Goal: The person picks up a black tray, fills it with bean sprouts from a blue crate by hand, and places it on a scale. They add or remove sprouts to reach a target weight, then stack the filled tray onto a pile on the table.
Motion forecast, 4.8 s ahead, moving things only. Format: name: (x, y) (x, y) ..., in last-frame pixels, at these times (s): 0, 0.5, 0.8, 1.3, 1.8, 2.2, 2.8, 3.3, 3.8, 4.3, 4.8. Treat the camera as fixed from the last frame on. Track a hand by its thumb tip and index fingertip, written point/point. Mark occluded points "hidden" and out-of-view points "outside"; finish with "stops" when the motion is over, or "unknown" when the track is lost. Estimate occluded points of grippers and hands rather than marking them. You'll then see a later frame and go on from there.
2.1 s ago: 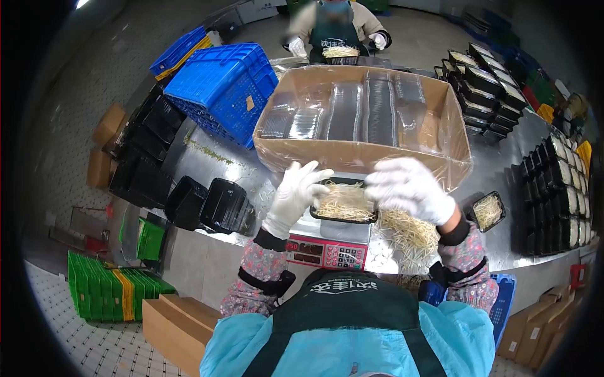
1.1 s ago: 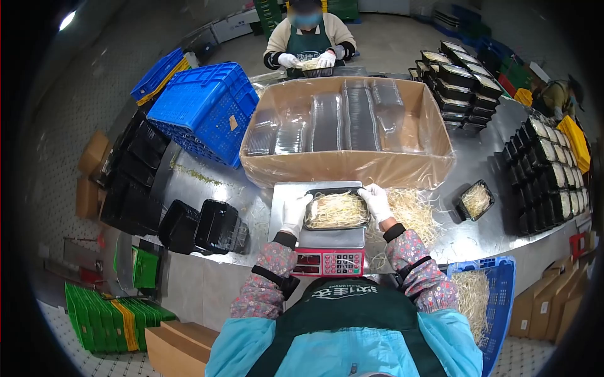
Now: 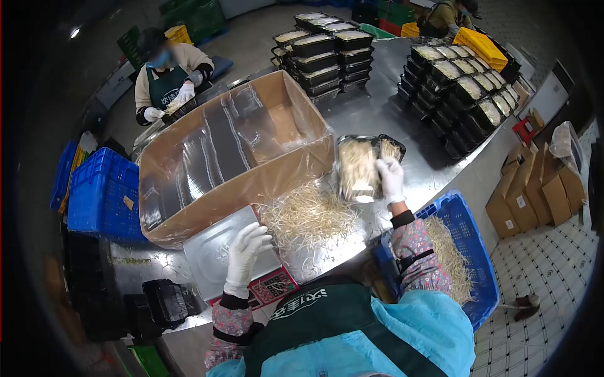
black plastic tray of bean sprouts: (358, 169) (387, 149) stops
clear plastic lid: (358, 168) (389, 148) stops
black plastic tray: (165, 302) (165, 302) (164, 301) (139, 300) (249, 183) (314, 194) (320, 190) stops
left hand: (257, 238)/(255, 223) (217, 256)/(208, 247) (170, 303)/(157, 303) (152, 302)/(153, 309) (251, 214)/(251, 201) (311, 218)/(321, 204) (414, 262)/(423, 246) (436, 269)/(440, 260) (458, 281)/(470, 272) (440, 295)/(450, 297) (430, 307)/(442, 311)
right hand: (375, 163)/(377, 159) (403, 148)/(409, 152) (407, 153)/(416, 147) (269, 238)/(264, 222) (249, 243)/(252, 220) (354, 294)/(358, 276) (452, 294)/(467, 288) (440, 306)/(442, 294) (462, 291)/(467, 292) (444, 310)/(443, 309) (432, 316)/(435, 311)

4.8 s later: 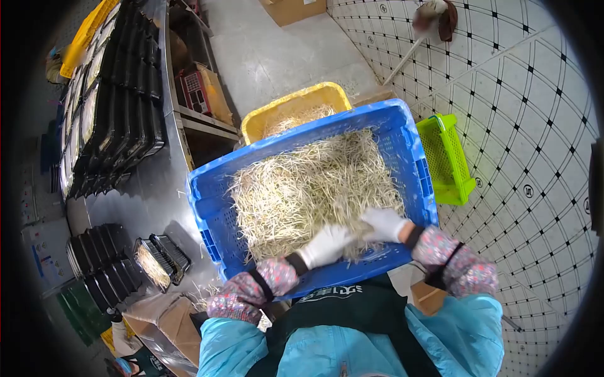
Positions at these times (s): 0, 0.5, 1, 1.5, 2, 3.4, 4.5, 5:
left hand: (344, 243)/(360, 227) (336, 177)/(321, 156) (330, 193)/(330, 176) (338, 232)/(344, 223) (344, 257)/(341, 228) (263, 226)/(228, 203) (332, 218)/(323, 195) (345, 240)/(357, 220)
right hand: (363, 234)/(361, 218) (333, 169)/(334, 147) (348, 187)/(344, 175) (362, 237)/(354, 219) (357, 250)/(346, 220) (306, 205)/(298, 162) (377, 196)/(371, 179) (381, 222)/(371, 203)

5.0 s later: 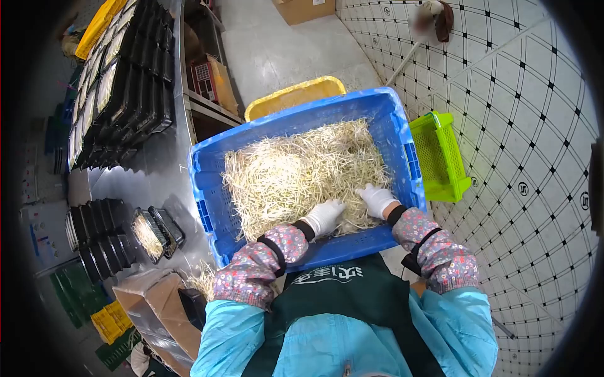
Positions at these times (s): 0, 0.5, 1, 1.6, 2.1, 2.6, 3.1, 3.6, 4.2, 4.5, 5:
left hand: (334, 221)/(347, 203) (322, 206)/(322, 181) (319, 233)/(333, 214) (315, 194)/(308, 170) (317, 202)/(317, 179) (324, 234)/(337, 208) (309, 220)/(313, 201) (293, 211)/(280, 190) (250, 200)/(241, 190) (236, 196)/(227, 187) (242, 204)/(250, 197)
right hand: (371, 206)/(361, 188) (353, 190)/(347, 158) (359, 224)/(345, 211) (356, 175)/(353, 158) (344, 181)/(337, 159) (355, 221)/(341, 200) (358, 195)/(352, 186) (318, 164)/(324, 145) (270, 170)/(278, 147) (252, 180)/(252, 166) (240, 189)/(245, 171)

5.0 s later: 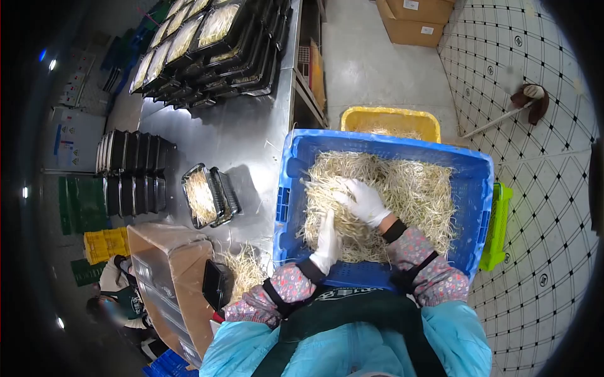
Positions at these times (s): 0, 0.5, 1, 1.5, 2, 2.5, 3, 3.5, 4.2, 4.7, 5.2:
handful of bean sprouts: hidden hidden (350, 232) (356, 215) (362, 214) (358, 202) (371, 192) (378, 200) (361, 206) (347, 226) (359, 216)
left hand: (329, 208)/(333, 202) (335, 171)/(319, 152) (346, 246)/(342, 213) (342, 232)/(338, 197) (339, 235)/(336, 221) (344, 239)/(361, 212) (353, 211)/(364, 168) (343, 228)/(346, 196) (339, 227)/(330, 207) (337, 232)/(331, 224) (209, 285)/(197, 277)
right hand: (336, 195)/(343, 177) (358, 170)/(364, 151) (355, 248)/(358, 212) (371, 231)/(368, 195) (383, 214)/(382, 192) (369, 212)/(377, 166) (380, 212)/(386, 168) (409, 195)/(411, 182) (373, 187)/(391, 167) (349, 240)/(360, 194) (355, 226)/(368, 185)

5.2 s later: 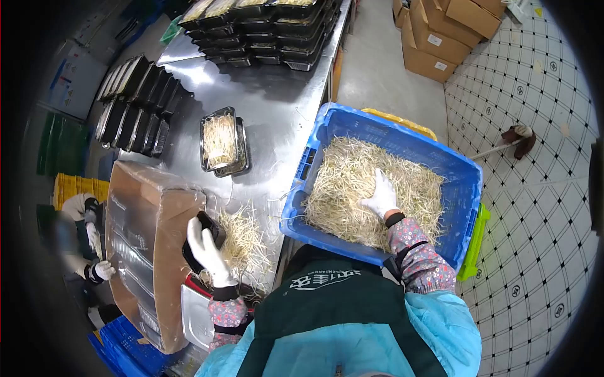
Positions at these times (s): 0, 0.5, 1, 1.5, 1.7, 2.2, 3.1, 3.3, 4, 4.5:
black plastic tray: (204, 241) (200, 238) (213, 241) (209, 290) (193, 322) (189, 329) stops
handful of bean sprouts: (368, 193) (391, 195) (380, 192) (211, 302) (192, 330) (186, 331) (186, 331) (186, 331) (184, 328) (186, 325)
left hand: (207, 231)/(194, 221) (193, 259)/(190, 261) (195, 266)/(183, 264) (210, 301)/(195, 290) (193, 328)/(182, 322) (192, 330)/(176, 326) (179, 344)/(169, 339) (172, 351)/(164, 347) (193, 331)/(174, 326) (192, 330)/(176, 325)
right hand: (362, 203)/(380, 169) (385, 212)/(396, 173) (379, 211)/(380, 165) (226, 301)/(195, 284) (205, 325)/(177, 318) (200, 328)/(172, 318) (192, 258)/(193, 257) (213, 241)/(213, 237) (210, 256)/(201, 243) (190, 306)/(186, 301)

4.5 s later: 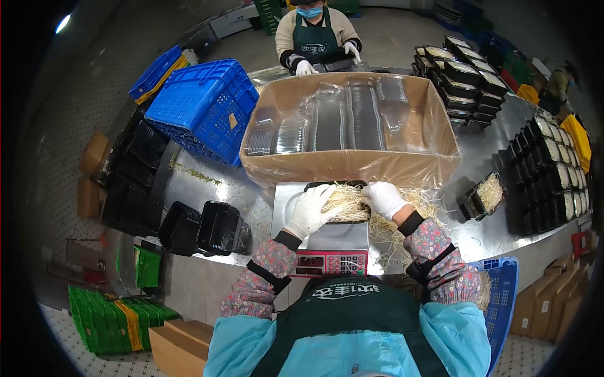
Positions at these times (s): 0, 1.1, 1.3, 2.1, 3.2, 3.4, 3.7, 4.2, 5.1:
black plastic tray: (338, 202) (335, 201) (335, 201) (335, 201) (335, 203) (335, 205) (335, 205) (340, 201) (494, 187)
clear plastic lid: hidden hidden hidden hidden (334, 200) (335, 203) (335, 203) (340, 200) (497, 186)
handful of bean sprouts: (343, 202) hidden hidden (334, 202) (334, 203) (335, 205) (335, 205) (340, 201) (496, 186)
left hand: (340, 210)/(333, 186) (341, 207)/(341, 190) (342, 206)/(340, 190) (260, 199)/(267, 191) (307, 186)/(305, 184) (309, 190)/(310, 188) (310, 192)/(309, 192) (314, 219)/(313, 214) (378, 209)/(377, 196)
right hand: (363, 201)/(365, 195) (328, 201)/(342, 184) (331, 197)/(343, 183) (421, 103)/(420, 99) (358, 182)/(356, 175) (357, 185)/(358, 186) (358, 183)/(361, 187) (368, 214)/(376, 213) (505, 191)/(508, 194)

